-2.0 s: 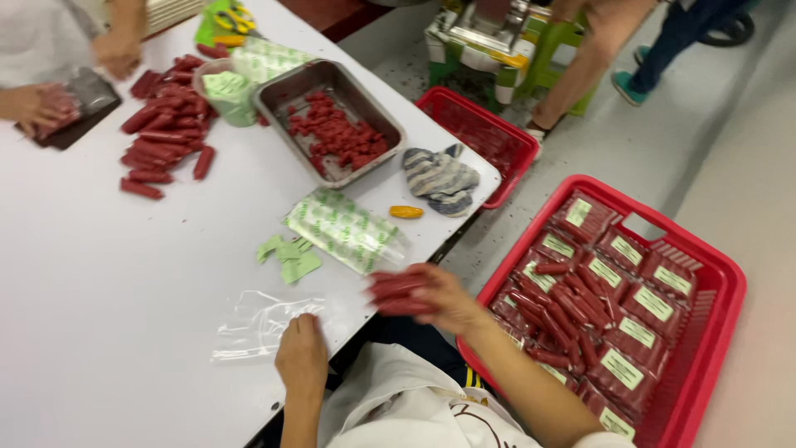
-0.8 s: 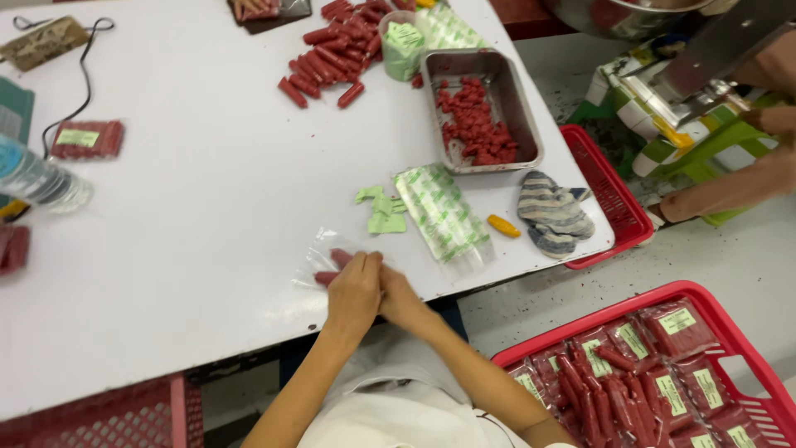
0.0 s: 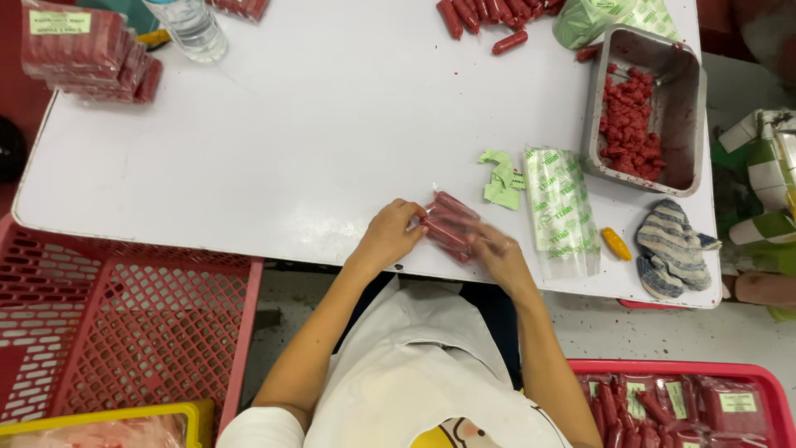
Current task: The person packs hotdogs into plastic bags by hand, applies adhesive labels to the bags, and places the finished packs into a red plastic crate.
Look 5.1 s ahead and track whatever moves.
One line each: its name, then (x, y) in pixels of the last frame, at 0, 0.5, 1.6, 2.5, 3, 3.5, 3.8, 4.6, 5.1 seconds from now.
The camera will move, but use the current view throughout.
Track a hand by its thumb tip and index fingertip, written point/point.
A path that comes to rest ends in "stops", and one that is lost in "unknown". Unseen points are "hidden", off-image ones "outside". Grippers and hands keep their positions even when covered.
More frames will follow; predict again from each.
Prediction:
clear plastic bag: (454, 227) (448, 231) (453, 232) (451, 232) (440, 224) (435, 216) (429, 228) (436, 226) (443, 225)
bunch of red hotdogs: (450, 224) (443, 228) (443, 224) (438, 226) (436, 220) (433, 207) (425, 220) (435, 216) (442, 216)
single red hotdog: hidden hidden hidden (470, 247) (438, 222) (433, 206) (425, 217) (438, 207) (442, 216)
left hand: (425, 229)/(423, 218) (434, 251)/(427, 229) (447, 224)/(441, 209) (420, 221)/(421, 207) (416, 220)/(423, 199) (451, 244)/(456, 231) (439, 266)/(444, 255) (416, 264)/(420, 260) (439, 243)/(448, 238)
right hand: (460, 237)/(457, 221) (458, 246)/(457, 230) outside (483, 257)/(489, 246) (454, 248)/(447, 230) (462, 234)/(462, 213) (466, 261)/(463, 246) (419, 235)/(434, 211) (620, 248)/(623, 231)

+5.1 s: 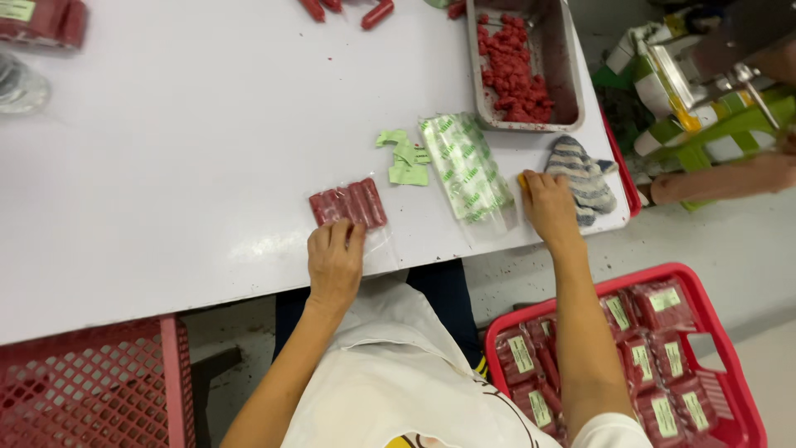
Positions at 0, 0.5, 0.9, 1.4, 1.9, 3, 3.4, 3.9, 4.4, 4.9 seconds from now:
clear plastic bag: (352, 214) (346, 213) (342, 210) (348, 199) (348, 212) (349, 206) (345, 204) (344, 227) (361, 222) (387, 255)
bunch of red hotdogs: (348, 205) (343, 207) (339, 205) (343, 192) (342, 202) (343, 197) (340, 195) (337, 225) (357, 220) (379, 264)
single red hotdog: (348, 205) (344, 207) (340, 203) (343, 191) (342, 202) (343, 197) (340, 195) (337, 224) hidden hidden
small yellow tool: (524, 184) (343, 170) (355, 159) (447, 162) (521, 165) stops
green printed label: hidden hidden hidden hidden hidden (417, 257) (392, 277) (360, 227) (362, 222) (381, 255)
left hand: (350, 233)/(358, 226) (357, 228)/(358, 229) (356, 226)/(356, 232) (357, 210)/(360, 220) (385, 256)/(395, 249) (410, 272)/(404, 252) (365, 243)/(368, 235) (400, 262)/(401, 257) (354, 244)/(354, 237) (407, 207)/(408, 205)
right hand: (528, 188)/(526, 172) (338, 181)/(330, 151) (344, 167)/(340, 136) (522, 164)/(526, 148) (409, 140)/(411, 129) (421, 251)/(422, 257) (395, 264)/(399, 275) (363, 222)/(371, 235) (410, 247)/(391, 240) (430, 260)/(420, 259)

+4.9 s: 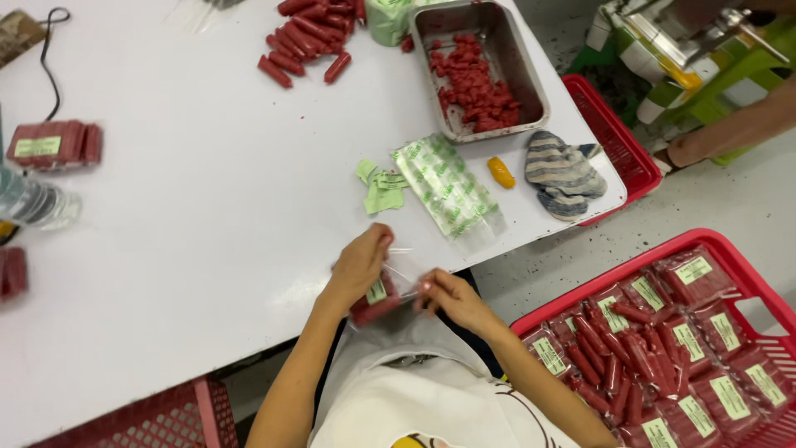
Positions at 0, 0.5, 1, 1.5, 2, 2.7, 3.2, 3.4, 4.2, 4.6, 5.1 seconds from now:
clear plastic bag: (381, 289) (355, 256) (352, 275) (337, 267) (321, 260) (203, 303) stops
bunch of red hotdogs: (374, 299) (355, 256) (353, 277) (338, 268) (322, 261) (203, 305) stops
green printed label: (376, 290) hidden hidden hidden (315, 260) (195, 297) stops
clear plastic bag: hidden hidden hidden hidden hidden hidden (466, 195) (474, 216) (352, 237) (484, 259) (376, 242)
left hand: (390, 240)/(392, 237) (336, 266)/(333, 264) (349, 271)/(347, 267) (338, 278)/(329, 264) (310, 274)/(281, 241) (496, 234)/(499, 225) (491, 238)/(495, 240) (513, 253)/(491, 253) (335, 260)/(333, 276) (496, 307)/(482, 296) (397, 255)/(404, 251)
right hand: (423, 285)/(414, 286) (364, 258)/(356, 256) (348, 315)/(338, 291) (346, 272)/(335, 249) (355, 264)/(359, 223) (526, 268)/(522, 259) (512, 278)/(503, 270) (499, 269)/(500, 259) (491, 229)/(478, 225) (506, 308)/(509, 305) (656, 311)/(657, 308)

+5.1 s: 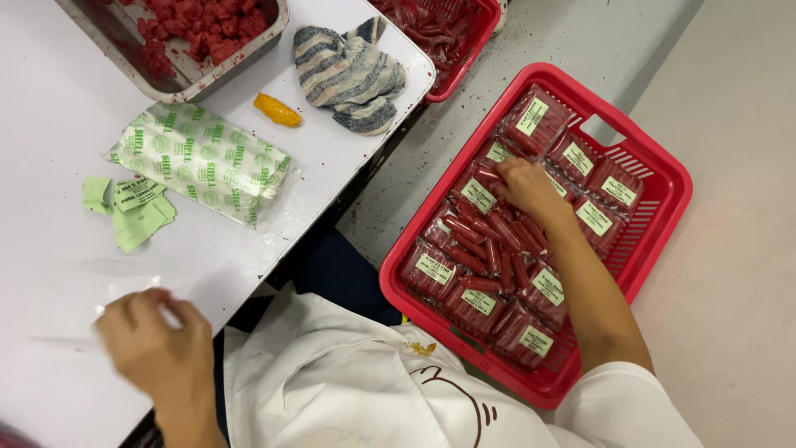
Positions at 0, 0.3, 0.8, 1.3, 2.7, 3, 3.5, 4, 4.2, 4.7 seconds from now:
clear plastic bag: (106, 311) (155, 303) (151, 301) (145, 302) (52, 355) (84, 332) (138, 330) (144, 312) (151, 327) (131, 327)
bunch of red hotdogs: hidden (520, 219) (527, 231) (549, 226) (136, 302) (144, 298) (135, 329) (132, 320) (132, 337) (118, 334)
left hand: (160, 301)/(160, 295) (195, 291)/(193, 284) (195, 286)/(193, 282) (150, 299)/(157, 300) (128, 323)/(125, 325) (159, 303)/(159, 306) (218, 302)/(207, 295) (129, 342)/(123, 325) (124, 342)/(116, 330) (158, 348)/(118, 327)
right hand: (496, 188)/(498, 183) (490, 259)/(514, 213) (512, 250)/(540, 218) (542, 236)/(551, 208) (163, 297)/(157, 281) (208, 291)/(187, 283) (176, 330)/(160, 314) (157, 316)/(138, 308) (192, 344)/(161, 353) (166, 333)/(127, 339)

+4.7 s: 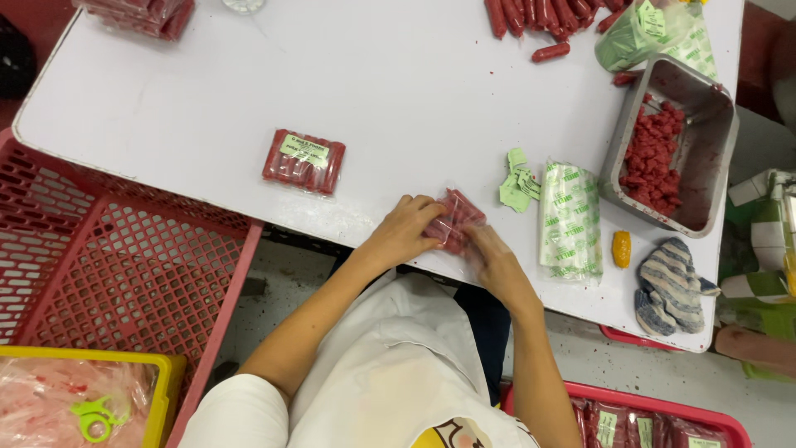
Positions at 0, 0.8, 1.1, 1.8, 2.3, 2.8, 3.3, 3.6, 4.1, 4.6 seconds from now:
clear plastic bag: (458, 225) (449, 225) (437, 230) (442, 233) (445, 220) (418, 202) (423, 206) (432, 218) (436, 231) (447, 220)
bunch of red hotdogs: (454, 220) (444, 222) (425, 215) (426, 221) (433, 215) (416, 192) (422, 197) (432, 210) (435, 222) (448, 208)
single red hotdog: hidden hidden hidden (587, 389) (457, 232) (416, 189) (422, 196) (431, 208) (435, 222) (448, 202)
left hand: (440, 247)/(445, 213) (438, 221)/(431, 212) (422, 218)/(417, 210) (415, 207)/(421, 192) (417, 214)/(424, 191) (432, 238)/(429, 208) (434, 243)/(435, 239) (450, 246)/(451, 245) (438, 263)/(435, 263) (470, 222)/(469, 227)
right hand: (465, 251)/(456, 229) (466, 246)/(441, 230) (521, 302)/(524, 284) (587, 413)/(593, 390) (469, 249)/(477, 232) (449, 269)/(459, 271) (446, 232)/(447, 206) (442, 262)/(456, 233) (444, 274)/(466, 244) (477, 269)/(474, 261)

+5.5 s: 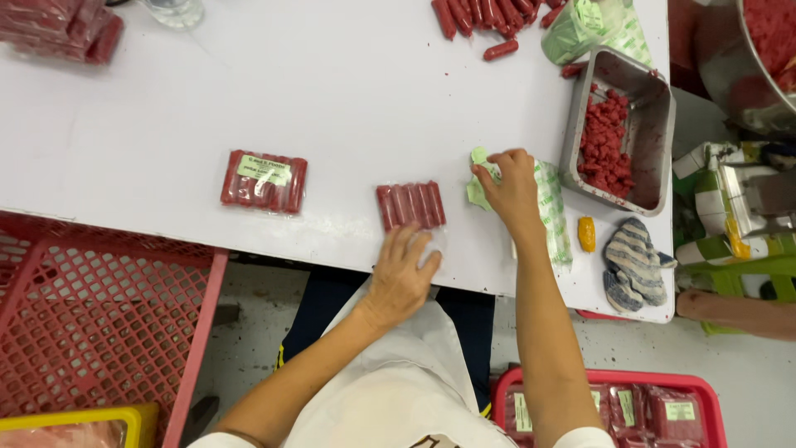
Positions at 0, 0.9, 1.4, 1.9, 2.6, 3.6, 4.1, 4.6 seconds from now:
clear plastic bag: (413, 214) (419, 224) (419, 224) (406, 219) (412, 227) (421, 229) (432, 214) (438, 251)
bunch of red hotdogs: (410, 205) (418, 215) (418, 215) (404, 210) (409, 218) (418, 221) (430, 205) (435, 243)
single red hotdog: (410, 205) (418, 215) (418, 215) (404, 210) (409, 218) (418, 221) (430, 205) (433, 242)
green printed label: (483, 162) (487, 265) (457, 278) (420, 286) (428, 327) (446, 335) (444, 253) (443, 251)
left hand: (430, 261)/(437, 254) (491, 258)/(490, 253) (466, 268)/(469, 264) (415, 270)/(414, 259) (426, 272)/(423, 275) (415, 283)/(426, 272) (439, 267)/(442, 268) (425, 257)/(432, 246)
right hand: (475, 167)/(490, 163) (483, 266)/(485, 262) (460, 277)/(462, 270) (423, 280)/(425, 289) (428, 319)/(424, 320) (452, 332)/(453, 337) (446, 263)/(445, 273) (449, 253)/(448, 253)

